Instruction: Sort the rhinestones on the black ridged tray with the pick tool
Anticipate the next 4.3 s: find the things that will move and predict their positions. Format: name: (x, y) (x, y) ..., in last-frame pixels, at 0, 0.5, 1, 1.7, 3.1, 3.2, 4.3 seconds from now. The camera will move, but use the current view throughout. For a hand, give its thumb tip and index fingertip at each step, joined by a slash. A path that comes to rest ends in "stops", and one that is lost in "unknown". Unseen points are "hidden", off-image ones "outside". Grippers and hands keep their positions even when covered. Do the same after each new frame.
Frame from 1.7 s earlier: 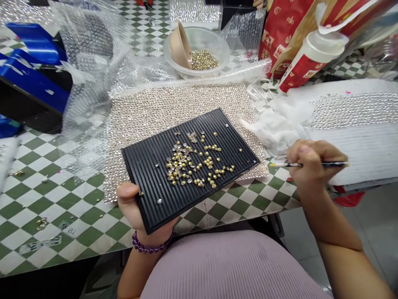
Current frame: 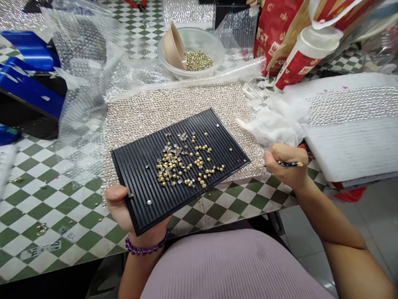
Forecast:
black ridged tray: (178, 168) (186, 170) (202, 179) (183, 169) (184, 169) (185, 170) (204, 179)
yellow-tipped pick tool: (280, 164) (309, 158) (245, 133) (293, 161) (288, 161) (287, 160) (244, 135)
left hand: (120, 180)/(126, 153) (129, 186)/(134, 156) (148, 194)/(158, 160) (127, 187)/(129, 156) (127, 184)/(131, 154) (129, 185)/(133, 154) (150, 190)/(164, 161)
right hand: (264, 155)/(283, 169) (291, 141)/(303, 163) (221, 121)/(245, 141) (276, 148)/(296, 165) (271, 151)/(290, 166) (272, 152)/(290, 166) (222, 125)/(244, 142)

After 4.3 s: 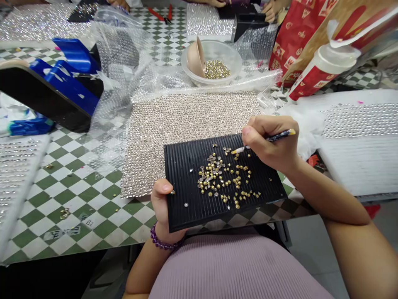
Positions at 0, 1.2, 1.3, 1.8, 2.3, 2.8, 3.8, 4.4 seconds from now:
black ridged tray: (221, 179) (196, 169) (196, 169) (211, 174) (214, 179) (197, 169) stops
yellow-tipped pick tool: (264, 141) (302, 169) (305, 168) (342, 153) (267, 138) (312, 174) (308, 176) (307, 175)
left hand: (171, 185)/(186, 160) (147, 176)/(151, 151) (145, 177)/(150, 152) (159, 183)/(162, 153) (161, 187)/(172, 156) (149, 176)/(155, 151) stops
right hand: (243, 130)/(263, 148) (288, 157)/(303, 173) (289, 156)/(303, 174) (312, 129)/(321, 156) (245, 125)/(268, 144) (302, 157)/(310, 179) (301, 161)/(303, 180) (298, 161)/(300, 179)

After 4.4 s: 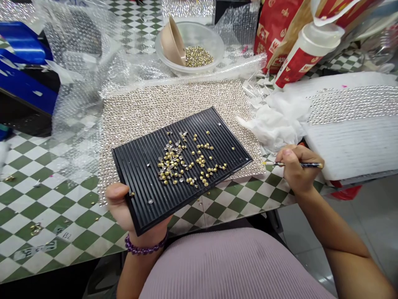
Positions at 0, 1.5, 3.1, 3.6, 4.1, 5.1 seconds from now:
black ridged tray: (180, 167) (202, 179) (204, 177) (181, 168) (181, 168) (201, 180)
yellow-tipped pick tool: (293, 164) (236, 138) (248, 138) (287, 167) (288, 166) (232, 147)
left hand: (121, 180)/(129, 152) (147, 189)/(161, 156) (148, 186)/(162, 156) (123, 182)/(126, 149) (122, 182)/(124, 151) (146, 189)/(160, 157)
right hand: (285, 150)/(287, 168) (213, 127)/(237, 146) (226, 121)/(252, 145) (272, 154)/(287, 170) (269, 156)/(288, 169) (207, 136)/(238, 151)

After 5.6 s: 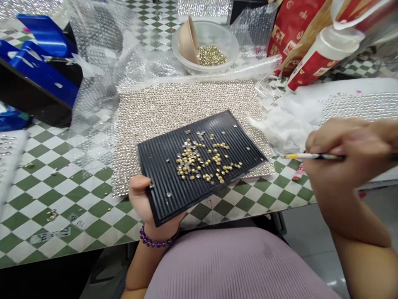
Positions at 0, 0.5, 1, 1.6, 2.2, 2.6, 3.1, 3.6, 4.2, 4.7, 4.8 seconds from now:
black ridged tray: (200, 164) (189, 162) (192, 162) (206, 168) (218, 175) (201, 168) (202, 168) (204, 168) (217, 176) stops
yellow-tipped pick tool: (342, 157) (301, 171) (306, 173) (340, 155) (260, 132) (352, 167) (305, 177) (299, 177) (284, 133) (280, 118) (286, 115)
left hand: (147, 177)/(154, 144) (136, 173)/(140, 141) (138, 174)/(142, 145) (153, 180)/(159, 145) (164, 182)/(179, 150) (150, 180)/(153, 147) (151, 172)/(154, 144) (153, 173)/(151, 144) (162, 185)/(174, 148) (163, 181)/(179, 149) (163, 182)/(179, 149)
right hand: (358, 134)/(349, 161) (289, 158)/(298, 175) (294, 159)/(303, 178) (327, 134)/(325, 156) (239, 121)/(264, 139) (333, 145)/(341, 169) (292, 162)/(303, 179) (286, 165)/(296, 180) (262, 113)/(283, 137) (259, 100)/(280, 123) (268, 90)/(286, 117)

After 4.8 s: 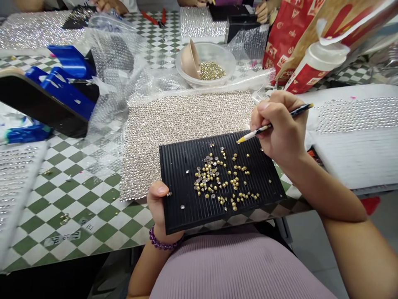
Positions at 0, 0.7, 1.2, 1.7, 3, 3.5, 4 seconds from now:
black ridged tray: (218, 179) (210, 174) (218, 178) (219, 179) (215, 176) (204, 171) (202, 170)
yellow-tipped pick tool: (275, 124) (329, 152) (297, 143) (284, 141) (319, 143) (295, 163) (294, 165)
left hand: (166, 186)/(181, 156) (159, 183)/(167, 152) (166, 184)/(175, 155) (166, 184)/(178, 155) (164, 182)/(173, 153) (151, 180)/(156, 152) (150, 177)/(157, 152)
right hand: (257, 103)/(275, 125) (313, 131)/(328, 154) (276, 126)/(291, 148) (265, 126)/(280, 144) (302, 127)/(315, 147) (281, 155)/(295, 167) (280, 156)/(293, 168)

